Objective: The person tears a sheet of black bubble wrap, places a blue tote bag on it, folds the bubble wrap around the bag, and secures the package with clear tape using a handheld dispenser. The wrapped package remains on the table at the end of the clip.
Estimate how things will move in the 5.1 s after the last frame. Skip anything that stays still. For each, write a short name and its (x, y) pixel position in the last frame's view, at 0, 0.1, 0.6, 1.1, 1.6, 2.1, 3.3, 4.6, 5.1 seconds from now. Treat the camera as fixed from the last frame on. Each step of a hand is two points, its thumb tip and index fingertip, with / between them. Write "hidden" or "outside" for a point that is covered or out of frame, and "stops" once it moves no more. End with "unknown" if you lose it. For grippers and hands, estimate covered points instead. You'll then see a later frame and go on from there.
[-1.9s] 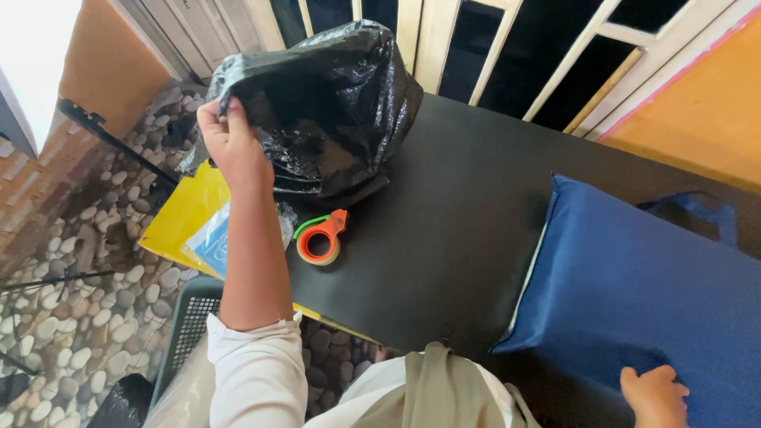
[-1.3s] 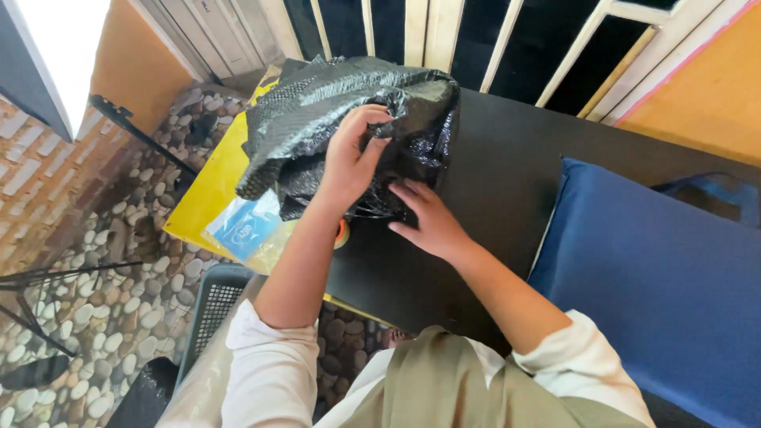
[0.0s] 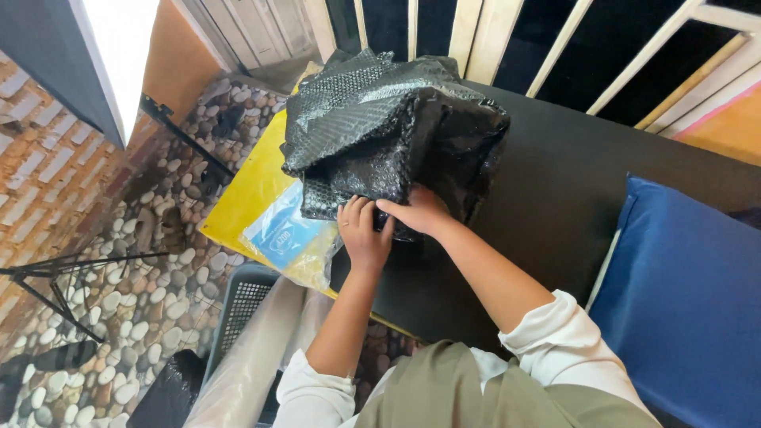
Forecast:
black bubble wrap sheet: (434, 137) (430, 127) (440, 117) (534, 121) (641, 215) (723, 289) (697, 300) (651, 287) (662, 280)
crumpled strip of clear tape: hidden hidden hidden hidden hidden hidden hidden (643, 335) (638, 319)
left hand: (391, 214)/(375, 203) (390, 213)/(373, 201) (411, 206)/(399, 172) (448, 234)/(463, 218) (593, 297)/(570, 211) (692, 340)/(694, 318) (705, 372)/(694, 375) (643, 342)/(625, 344) (650, 303)/(663, 312)
right hand: (372, 204)/(396, 195) (380, 178)/(389, 180) (451, 149)/(419, 158) (620, 170)/(580, 128) (672, 268)/(600, 217) outside/(668, 295) (658, 358)/(644, 319) (632, 345)/(647, 367) (651, 338)/(640, 336)

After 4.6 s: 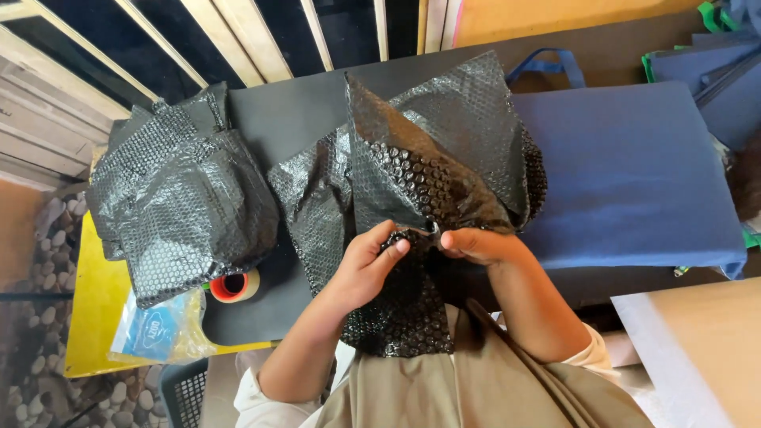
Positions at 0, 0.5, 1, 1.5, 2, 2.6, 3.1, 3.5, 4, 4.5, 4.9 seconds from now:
black bubble wrap sheet: (410, 190) (412, 180) (416, 176) (412, 170) (407, 170) (414, 167) (417, 162) (405, 158) (406, 160) (420, 155) (426, 155)
crumpled strip of clear tape: (426, 231) (434, 216) (425, 211) (429, 214) (422, 222) (430, 204) (427, 200) (429, 185) (436, 179) (440, 208) (447, 218)
left hand: (404, 242)/(398, 251) (386, 210)/(401, 211) (402, 214)/(413, 209) (367, 207)/(382, 217) (336, 225)/(350, 223) (423, 267)/(352, 244) (378, 223)/(395, 212) (390, 228)/(382, 225) (329, 235)/(287, 209) (419, 209)/(414, 199) (426, 218)/(425, 216)
right hand: (437, 239)/(460, 248) (449, 225)/(444, 227) (443, 209)/(432, 224) (451, 198)/(449, 218) (459, 192)/(466, 211) (471, 200)/(441, 211) (487, 167)/(454, 200) (469, 145)/(456, 172) (477, 150)/(486, 173) (455, 218)/(446, 204) (423, 232)/(432, 226)

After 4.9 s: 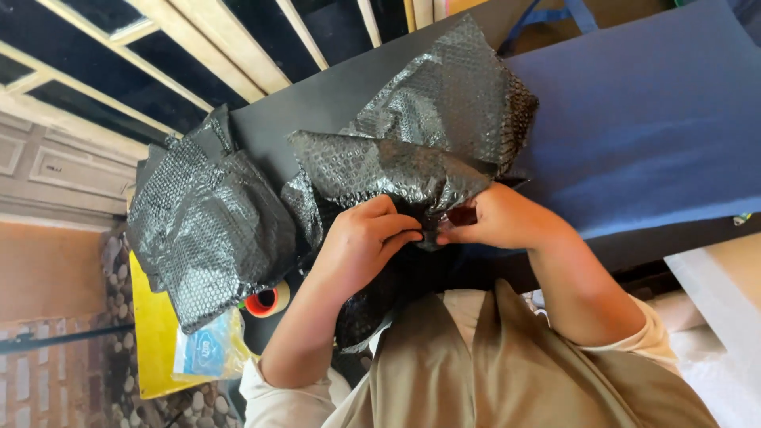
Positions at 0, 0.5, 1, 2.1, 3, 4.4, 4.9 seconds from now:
black bubble wrap sheet: (410, 160) (403, 172) (411, 176) (430, 164) (407, 153) (451, 142) (471, 138)
crumpled strip of clear tape: (446, 220) (434, 227) hidden hidden (432, 203) (601, 258) hidden
left hand: (419, 229)/(417, 227) (416, 237)/(416, 232) (455, 249)/(433, 213) (450, 207)/(452, 204) (399, 178)/(399, 184) (504, 221)/(534, 185) (510, 204)/(512, 176)
right hand: (423, 239)/(433, 229) (433, 246)/(424, 234) (447, 239)/(450, 238) (457, 223)/(460, 224) (459, 201)/(448, 194) (643, 272)/(629, 266) (620, 262)/(602, 257)

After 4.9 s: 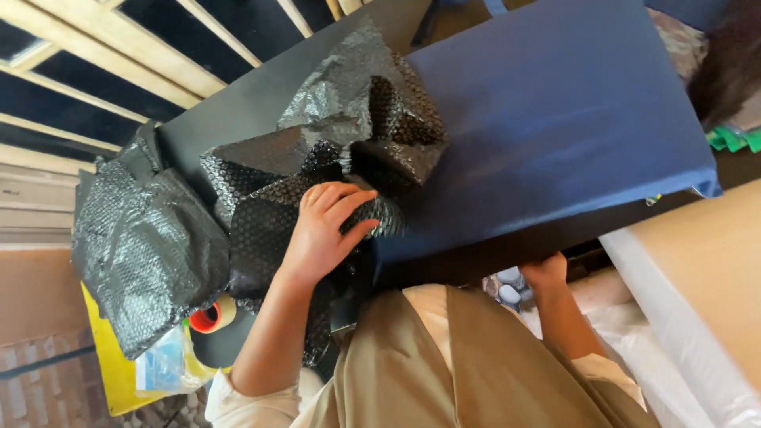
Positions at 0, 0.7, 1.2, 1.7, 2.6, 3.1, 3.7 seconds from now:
black bubble wrap sheet: (327, 160) (295, 185) (331, 161) (472, 82) (329, 118) (151, 204) (233, 206)
blue tote bag: (553, 125) (553, 125) (563, 94) (755, 29) (541, 85) stops
left hand: (377, 223)/(375, 196) (253, 265)/(242, 251) (392, 238)/(383, 221) (488, 152)/(471, 137) (140, 203)/(139, 203) (10, 305)/outside (203, 307)/(161, 266)
right hand: (553, 244)/(538, 238) (521, 199)/(535, 214) (516, 162)/(572, 174) (749, 99)/outside (628, 72)/(632, 53) (415, 159)/(423, 117) (435, 226)/(454, 173)

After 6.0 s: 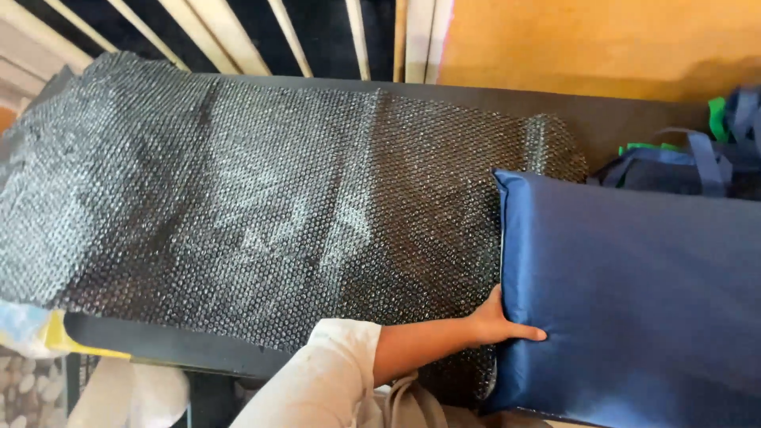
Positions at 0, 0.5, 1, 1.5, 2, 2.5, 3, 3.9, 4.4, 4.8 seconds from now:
black bubble wrap sheet: (321, 208) (321, 208) (321, 208) (321, 208) (458, 227) (594, 236) (386, 224) (198, 212) stops
blue tote bag: (642, 303) (620, 280) (392, 214) (284, 208) (291, 215) (335, 229) (429, 236) (415, 241) (438, 237) (439, 244)
left hand: (540, 335)/(510, 288) (516, 341)/(518, 294) (180, 258)/(207, 208) (161, 229)/(135, 197) (173, 239)/(139, 199) (231, 260)/(190, 221) (317, 264)/(283, 230) (262, 245)/(247, 216) (246, 241)/(246, 209) (260, 245)/(260, 214)

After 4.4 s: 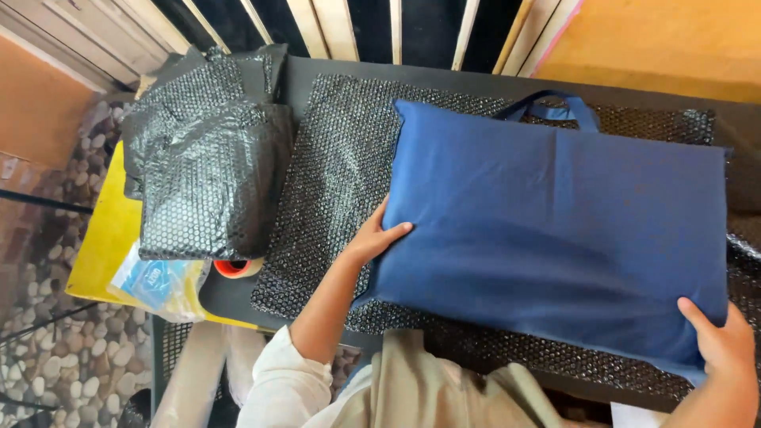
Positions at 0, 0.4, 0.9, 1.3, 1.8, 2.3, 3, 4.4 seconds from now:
black bubble wrap sheet: (339, 190) (339, 190) (339, 190) (339, 190) (339, 190) (339, 190) (339, 190) (436, 234)
pile of black bubble wrap: (208, 157) (208, 157) (208, 157) (208, 157) (208, 157) (204, 147) (199, 140) (199, 140)
blue tote bag: (553, 232) (550, 239) (534, 236) (565, 242) stops
left hand: (411, 226)/(390, 195) (418, 230)/(399, 200) (381, 222)/(368, 205) (282, 252)/(258, 225) (293, 270)/(275, 247) (232, 228)/(210, 215) (301, 234)/(278, 209) (493, 310)/(473, 262)
right hand: (678, 299)/(706, 301) (680, 301)/(703, 300) (674, 295)/(703, 294) (540, 244)/(554, 213) (389, 241)/(391, 225) (391, 239)/(393, 225) (390, 239)/(393, 224) (420, 188)/(432, 150)

